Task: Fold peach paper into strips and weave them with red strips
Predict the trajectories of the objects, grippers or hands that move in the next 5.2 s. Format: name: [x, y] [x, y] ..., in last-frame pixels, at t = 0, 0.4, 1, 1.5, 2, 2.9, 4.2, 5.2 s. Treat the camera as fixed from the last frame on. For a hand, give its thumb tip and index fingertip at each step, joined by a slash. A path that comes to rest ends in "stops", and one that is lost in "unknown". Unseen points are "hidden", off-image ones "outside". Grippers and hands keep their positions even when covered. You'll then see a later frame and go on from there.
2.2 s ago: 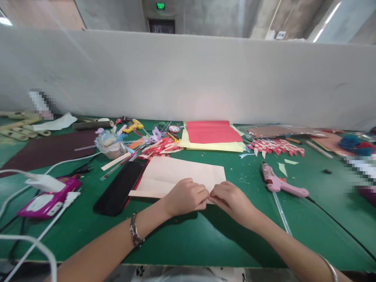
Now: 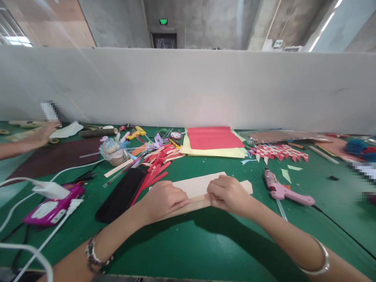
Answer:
peach paper sheet: [197, 193] [180, 196] [182, 190] [173, 193] [196, 195] [191, 189] [163, 207] [204, 182]
left hand: [191, 201]/[182, 206] [167, 195]/[160, 203] [184, 201]/[174, 206] [205, 192]/[199, 199] [169, 191]/[167, 198] [202, 201]/[191, 209] [201, 193]/[195, 199] [129, 182]/[130, 189]
right hand: [215, 192]/[215, 200] [247, 176]/[246, 182] [218, 190]/[217, 192] [210, 194]/[213, 202] [225, 187]/[227, 193] [213, 195]/[212, 204] [207, 196]/[210, 201] [243, 176]/[239, 179]

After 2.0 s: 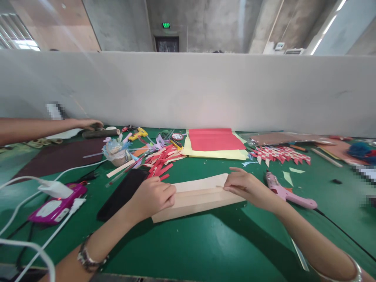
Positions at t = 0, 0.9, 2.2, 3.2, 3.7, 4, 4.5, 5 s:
peach paper sheet: [197, 197] [193, 190] [164, 207] [205, 184] [205, 186] [203, 191] [189, 211] [183, 208]
left hand: [170, 191]/[168, 199] [203, 202]/[192, 210] [202, 194]/[197, 200] [132, 182]/[132, 189] [165, 177]/[167, 185] [154, 150]/[158, 157] [188, 161]/[197, 156] [194, 135]/[194, 140]
right hand: [226, 188]/[228, 195] [214, 197]/[213, 205] [208, 197]/[211, 202] [244, 178]/[240, 181] [239, 181]/[234, 180] [243, 179]/[240, 185] [242, 163]/[234, 171] [205, 152]/[202, 154]

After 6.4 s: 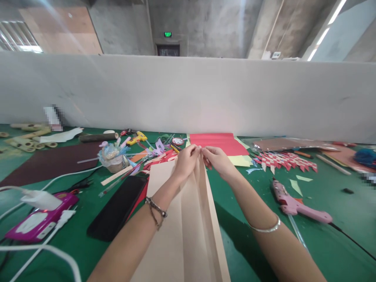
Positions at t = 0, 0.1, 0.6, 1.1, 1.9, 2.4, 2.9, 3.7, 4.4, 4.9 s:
peach paper sheet: [182, 223] [183, 224] [184, 223] [182, 223] [186, 222] [187, 221] [187, 220] [187, 215] [185, 210] [185, 210]
narrow peach paper strip: hidden hidden hidden hidden hidden [226, 211] [228, 211] [226, 208] [222, 200] [221, 198]
left hand: [200, 147]/[197, 156] [200, 147]/[197, 156] [199, 146]/[195, 156] [200, 146]/[194, 155] [197, 145]/[191, 155] [196, 144]/[191, 153] [195, 145]/[188, 154] [192, 142]/[188, 151] [187, 139]/[183, 148] [187, 139]/[182, 148]
right hand: [200, 149]/[206, 159] [200, 149]/[207, 160] [200, 149]/[206, 160] [200, 153]/[207, 164] [198, 152]/[208, 165] [200, 151]/[208, 163] [199, 153]/[210, 165] [199, 153]/[209, 166] [201, 157]/[207, 168] [199, 160]/[209, 170]

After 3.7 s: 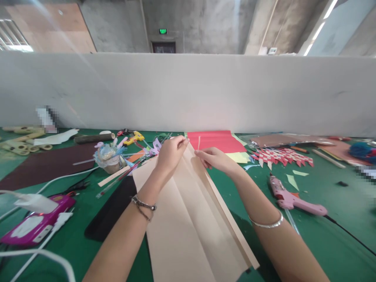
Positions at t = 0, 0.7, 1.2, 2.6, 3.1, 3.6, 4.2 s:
peach paper sheet: [184, 213] [182, 208] [183, 209] [181, 201] [183, 196] [182, 194] [180, 185]
narrow peach paper strip: [223, 204] [219, 197] [218, 195] [207, 175] [211, 168] [207, 165] [211, 160]
left hand: [188, 141]/[184, 149] [183, 138]/[179, 147] [183, 138]/[179, 147] [173, 132]/[168, 143] [170, 134]/[165, 144] [168, 133]/[163, 143] [162, 129]/[159, 139]
right hand: [196, 152]/[206, 163] [198, 155]/[204, 166] [196, 158]/[206, 168] [195, 160]/[207, 170] [203, 160]/[212, 167] [197, 159]/[214, 165] [203, 155]/[217, 160]

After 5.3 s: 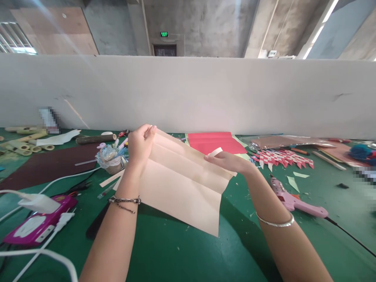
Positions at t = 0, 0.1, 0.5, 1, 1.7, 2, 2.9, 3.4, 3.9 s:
peach paper sheet: [179, 179] [180, 180] [182, 180] [180, 176] [180, 176] [179, 174] [179, 172] stops
narrow peach paper strip: [214, 155] [214, 154] [218, 149] [222, 150] [228, 146] [226, 148] [231, 147] [230, 146] [234, 144]
left hand: [155, 128]/[149, 140] [155, 128]/[149, 140] [154, 128]/[150, 140] [153, 128]/[147, 141] [148, 127]/[144, 140] [147, 127]/[143, 140] [142, 127]/[137, 139] stops
right hand: [204, 157]/[217, 166] [204, 158]/[220, 165] [208, 154]/[223, 160] [214, 150]/[224, 161] [220, 151]/[233, 157] [216, 152]/[230, 160] [225, 147]/[228, 159] [222, 151]/[235, 161] [227, 148]/[235, 160]

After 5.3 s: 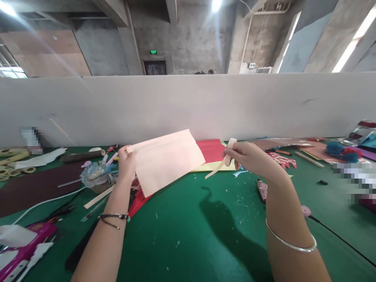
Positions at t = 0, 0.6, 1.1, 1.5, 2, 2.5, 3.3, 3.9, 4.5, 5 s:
peach paper sheet: [166, 160] [195, 149] [197, 159] stops
narrow peach paper strip: [227, 157] [222, 157] [207, 170] [193, 161] [187, 173] [198, 176] [195, 172] [194, 170] [195, 169] [193, 174]
left hand: [135, 154]/[132, 147] [181, 148]/[172, 135] [212, 177]/[215, 180] [187, 154]/[199, 151] [190, 157]/[195, 168] [202, 165]/[208, 178] [197, 175]/[191, 184] [191, 171]/[190, 179] [188, 170]/[189, 177] [193, 172]/[191, 179]
right hand: [225, 152]/[228, 164] [221, 156]/[222, 167] [216, 156]/[213, 161] [195, 176]/[196, 194] [197, 177]/[200, 183] [206, 160]/[209, 166] [196, 175]/[196, 175] [200, 169]/[205, 175] [204, 169]/[209, 178] [193, 171]/[198, 180]

